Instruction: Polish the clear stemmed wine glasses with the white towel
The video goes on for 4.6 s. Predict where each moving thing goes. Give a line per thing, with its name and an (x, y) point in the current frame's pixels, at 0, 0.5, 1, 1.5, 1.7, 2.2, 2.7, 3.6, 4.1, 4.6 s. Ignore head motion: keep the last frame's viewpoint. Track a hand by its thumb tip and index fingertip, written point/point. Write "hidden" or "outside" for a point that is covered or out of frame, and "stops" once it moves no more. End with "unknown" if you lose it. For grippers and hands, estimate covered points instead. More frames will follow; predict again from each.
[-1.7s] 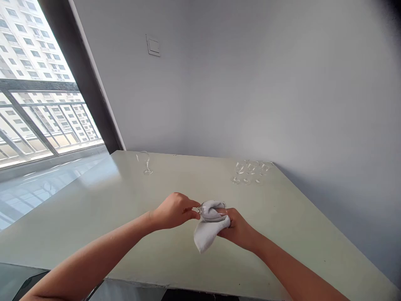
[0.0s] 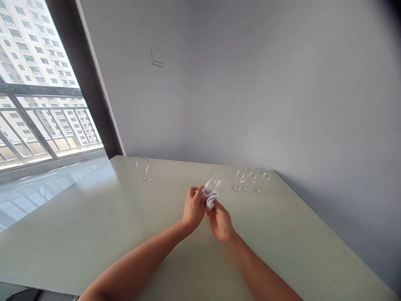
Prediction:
white towel: (211, 201) (207, 211) (214, 208) (197, 208) (213, 200) (189, 239) (198, 246) (198, 246) (194, 239) (200, 232)
clear stemmed wine glass: (211, 189) (207, 194) (204, 195) (197, 190) (192, 185) (187, 179) (206, 195) (228, 178) stops
right hand: (213, 198)/(207, 196) (211, 201)/(208, 205) (217, 197)/(213, 201) (206, 211)/(200, 208) (210, 204)/(207, 201) (194, 224)/(194, 218) (209, 205)/(209, 209) (225, 186)/(227, 186) (192, 243)/(197, 235) (202, 223)/(208, 231)

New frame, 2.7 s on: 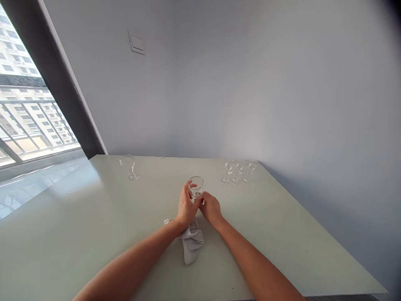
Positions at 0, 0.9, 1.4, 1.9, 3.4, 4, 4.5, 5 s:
white towel: (191, 241) (191, 241) (186, 233) (192, 226) (196, 218) (199, 221) (200, 219) (199, 211)
clear stemmed wine glass: (196, 189) (218, 171) stops
clear stemmed wine glass: (129, 167) (129, 167) (129, 167) hidden (197, 208) (196, 207) (196, 205) (190, 210)
left hand: (198, 197)/(192, 183) (190, 197)/(190, 190) (151, 181)/(145, 178) unknown
right hand: (200, 199)/(200, 203) (215, 179)/(217, 179) (185, 237)/(189, 229) (193, 217)/(200, 224) (196, 218)/(194, 218) (200, 212)/(198, 212) (202, 212)/(199, 211) (201, 217)/(197, 220)

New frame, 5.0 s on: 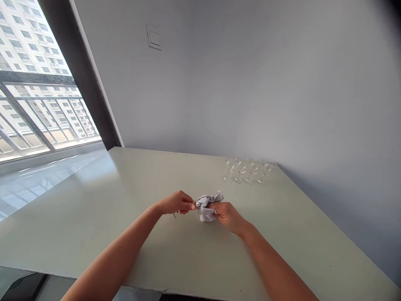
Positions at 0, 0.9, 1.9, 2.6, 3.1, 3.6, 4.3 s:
white towel: (209, 207) (205, 194) (207, 194) (197, 228) (212, 199) (202, 199) (201, 210)
clear stemmed wine glass: (200, 204) (201, 203) (207, 190) (201, 193) (197, 198) (186, 192) (188, 188)
left hand: (197, 208)/(193, 212) (194, 206)/(191, 211) (196, 203)/(198, 183) (201, 197)/(203, 186) (202, 196)/(198, 191) (192, 188)/(190, 187) (192, 187)/(191, 185)
right hand: (211, 213)/(206, 215) (206, 207)/(198, 200) (214, 198)/(209, 187) (209, 201)/(204, 210) (208, 206)/(205, 205) (202, 216)/(194, 217) (212, 197)/(207, 198)

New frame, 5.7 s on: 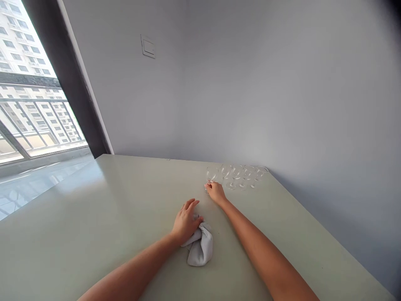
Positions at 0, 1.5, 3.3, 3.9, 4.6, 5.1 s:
white towel: (200, 245) (205, 220) (198, 221) (173, 179) (48, 220) (168, 236)
left hand: (199, 218)/(199, 202) (176, 198)/(184, 198) (209, 240)/(205, 216) (181, 186)/(181, 181) (73, 218)/(70, 210) (170, 262)/(179, 237)
right hand: (206, 185)/(206, 191) (218, 245)/(213, 246) (201, 241)/(193, 222) (212, 211)/(208, 210) (213, 210)/(210, 213) (218, 210)/(214, 212)

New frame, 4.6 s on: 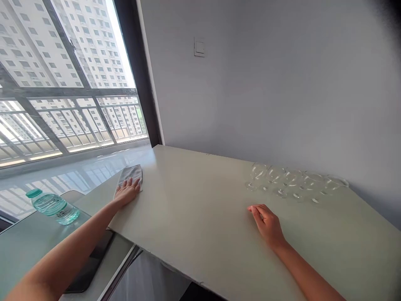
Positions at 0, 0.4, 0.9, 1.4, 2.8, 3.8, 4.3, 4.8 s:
white towel: (130, 182) (208, 218) (248, 255) (253, 248) stops
clear stemmed wine glass: (271, 179) (271, 179) (271, 179) (271, 179) (271, 179) (223, 173) (177, 164) (177, 163)
clear stemmed wine glass: (254, 175) (254, 175) (254, 175) (255, 174) (182, 157) stops
left hand: (141, 185)/(139, 179) (207, 241)/(216, 224) (222, 181)/(224, 188) (260, 182)/(251, 172) (201, 166)/(199, 165) (225, 174)/(224, 174) (183, 168)/(179, 167) (179, 169)/(175, 165)
right hand: (254, 210)/(250, 212) (262, 210)/(255, 211) (236, 254)/(225, 243) (227, 256)/(219, 237) (229, 245)/(222, 234) (232, 242)/(224, 232) (232, 240)/(224, 233) (234, 237)/(226, 229)

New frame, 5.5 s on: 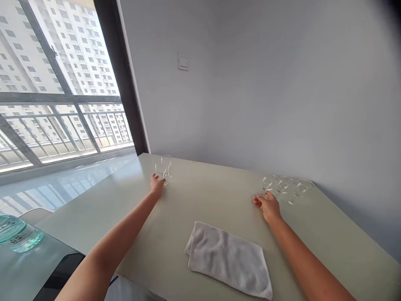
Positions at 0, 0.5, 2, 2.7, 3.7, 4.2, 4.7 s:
clear stemmed wine glass: (265, 189) (254, 189) (152, 184) (154, 179) stops
clear stemmed wine glass: (283, 189) (283, 189) (251, 195) (217, 210) (144, 187) stops
clear stemmed wine glass: (298, 192) (298, 192) (298, 192) (298, 192) (298, 192) (300, 192) (237, 194)
left hand: (165, 180)/(157, 175) (163, 178)/(157, 174) (158, 188)/(156, 186) (201, 215)/(201, 208) (153, 193)/(152, 195) (138, 197)/(132, 189) (174, 206)/(173, 199)
right hand: (257, 196)/(263, 191) (246, 198)/(248, 195) (245, 200)/(245, 196) (214, 215)/(212, 205) (287, 215)/(286, 212) (288, 199)/(295, 194) (232, 203)/(230, 194)

